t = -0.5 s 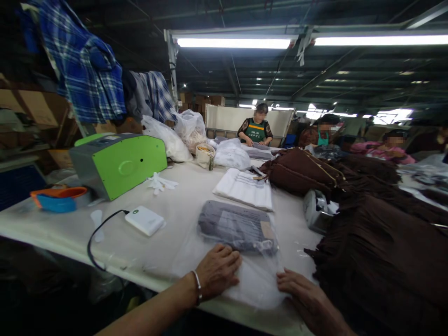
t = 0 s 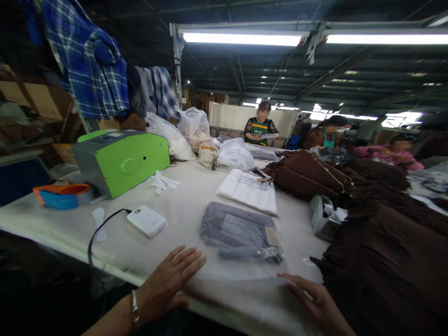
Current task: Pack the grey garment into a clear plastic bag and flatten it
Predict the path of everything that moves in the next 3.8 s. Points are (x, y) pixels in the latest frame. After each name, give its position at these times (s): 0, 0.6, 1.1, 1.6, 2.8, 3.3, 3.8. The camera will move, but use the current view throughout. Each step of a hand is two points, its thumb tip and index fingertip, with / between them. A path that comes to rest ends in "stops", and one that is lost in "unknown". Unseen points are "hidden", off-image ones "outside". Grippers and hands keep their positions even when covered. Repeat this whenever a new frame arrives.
left hand: (190, 303)/(207, 262) (195, 231)/(198, 238) (203, 241)/(202, 240) (201, 226)/(198, 231) (226, 258)/(226, 250) (201, 219)/(201, 229) (207, 224)/(208, 222)
right hand: (289, 288)/(279, 280) (290, 256)/(285, 256) (292, 256)/(288, 257) (279, 251)/(281, 258) (280, 260)/(284, 267) (281, 255)/(284, 262) (277, 253)/(282, 258)

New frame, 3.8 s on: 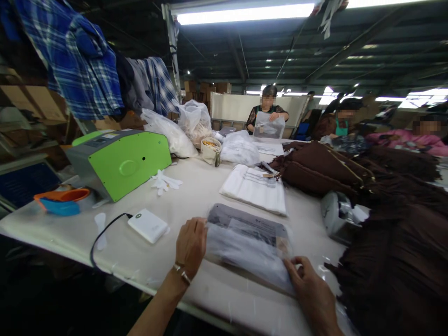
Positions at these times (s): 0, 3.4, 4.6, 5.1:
grey garment in clear plastic bag: (247, 243) (225, 237) (220, 231) (220, 231)
left hand: (209, 231)/(211, 228) (235, 272)/(238, 241) (231, 268)/(238, 243) (231, 265)/(238, 243)
right hand: (287, 262)/(293, 266) (320, 235)/(324, 242) (311, 202)/(312, 205) (325, 212)/(326, 215)

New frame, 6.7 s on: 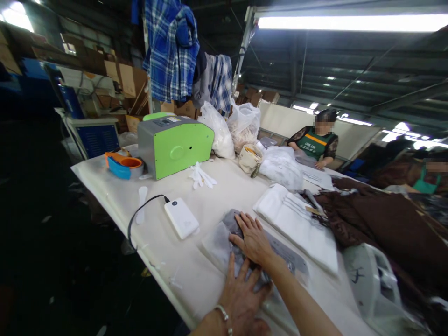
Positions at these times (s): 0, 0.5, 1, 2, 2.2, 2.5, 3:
grey garment in clear plastic bag: (253, 259) (254, 257) (254, 260) (250, 245) (243, 244) (241, 239) (235, 165)
left hand: (272, 335)/(276, 284) (249, 267)/(247, 241) (226, 218)/(227, 208) (226, 212)/(221, 210) (229, 214)/(224, 210) (233, 212)/(229, 210) unknown
right hand: (231, 236)/(236, 216) (251, 233)/(253, 219) (251, 282)/(248, 249) (238, 236)/(239, 217) (278, 254)/(279, 239) (279, 264)/(278, 254) (255, 179)/(252, 178)

